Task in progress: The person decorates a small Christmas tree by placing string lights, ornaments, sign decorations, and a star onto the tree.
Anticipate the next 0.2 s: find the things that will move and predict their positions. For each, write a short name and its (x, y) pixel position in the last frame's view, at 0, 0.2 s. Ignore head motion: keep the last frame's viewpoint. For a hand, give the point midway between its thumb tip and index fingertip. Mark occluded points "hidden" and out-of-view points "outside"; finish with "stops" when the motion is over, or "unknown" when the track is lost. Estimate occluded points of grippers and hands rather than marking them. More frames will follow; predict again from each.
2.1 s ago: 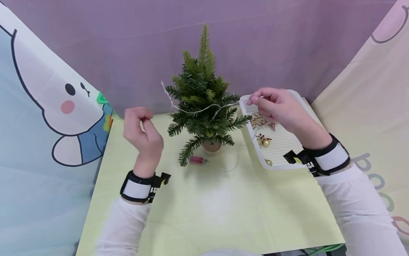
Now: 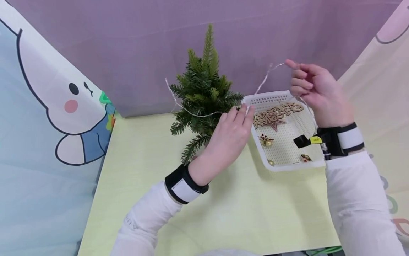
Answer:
right hand: (292, 61) (275, 60)

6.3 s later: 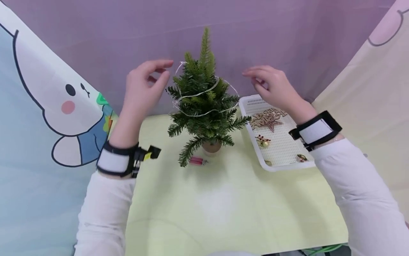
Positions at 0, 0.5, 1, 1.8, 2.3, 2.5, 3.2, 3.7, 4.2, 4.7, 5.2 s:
shiny gold ball ornament: (265, 144) (265, 144) (264, 140) (263, 133) (259, 126) (248, 143) (226, 165) (207, 160) (208, 155) (208, 160) (209, 149)
left hand: (169, 67) (185, 146) (218, 181) (221, 184) (220, 175) (224, 165) (216, 160) (209, 156) (197, 154) (199, 155) (206, 139)
right hand: (247, 77) (260, 120) (260, 139) (263, 133) (253, 127) (242, 144) (222, 167) (208, 161) (197, 157) (198, 158) (213, 140)

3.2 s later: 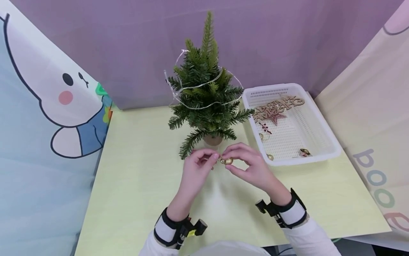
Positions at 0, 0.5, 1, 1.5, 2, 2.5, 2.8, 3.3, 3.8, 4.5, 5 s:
shiny gold ball ornament: (228, 161) (209, 156) (210, 151) (210, 156) (211, 145) (212, 138) (212, 136) (211, 134) (211, 135) (215, 136) (214, 137)
left hand: (218, 155) (211, 151) (198, 149) (200, 150) (207, 134) (204, 127) (203, 128) (200, 129) (200, 129) (203, 132) (206, 151)
right hand: (224, 163) (209, 156) (198, 152) (199, 154) (214, 135) (218, 129) (218, 130) (215, 131) (214, 131) (222, 129) (254, 120)

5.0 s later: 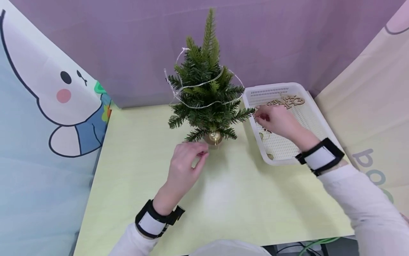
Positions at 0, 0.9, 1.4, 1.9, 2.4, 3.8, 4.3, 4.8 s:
textured gold ball ornament: (261, 135) (262, 130) (258, 115) (228, 142) (220, 153) (182, 156) (192, 131) (195, 130)
left hand: (206, 151) (212, 160) (214, 156) (217, 150) (204, 161) (181, 142) (189, 117) (191, 112)
right hand: (255, 119) (263, 133) (254, 116) (227, 141) (218, 155) (186, 150) (198, 129) (199, 128)

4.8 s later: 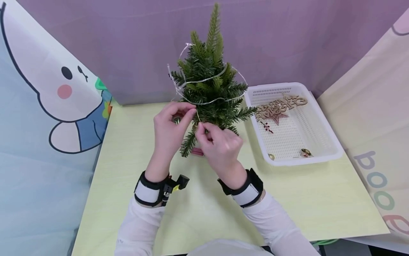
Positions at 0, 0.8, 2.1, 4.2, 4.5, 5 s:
small Christmas tree: (210, 89) (210, 89) (209, 91) (208, 92) (209, 96) (209, 97)
shiny gold ball ornament: (217, 134) (217, 134) (217, 134) (201, 135) (196, 138) (195, 138)
textured gold ball ornament: (197, 127) (195, 129) (195, 131) (184, 127) (177, 126) (179, 126)
small gold ornament: (271, 156) (271, 156) (271, 156) (272, 152) (271, 150) (272, 136)
left hand: (193, 108) (191, 113) (210, 141) (214, 138) (214, 142) (213, 143)
right hand: (201, 125) (200, 126) (272, 137) (272, 156) (270, 152) (271, 139)

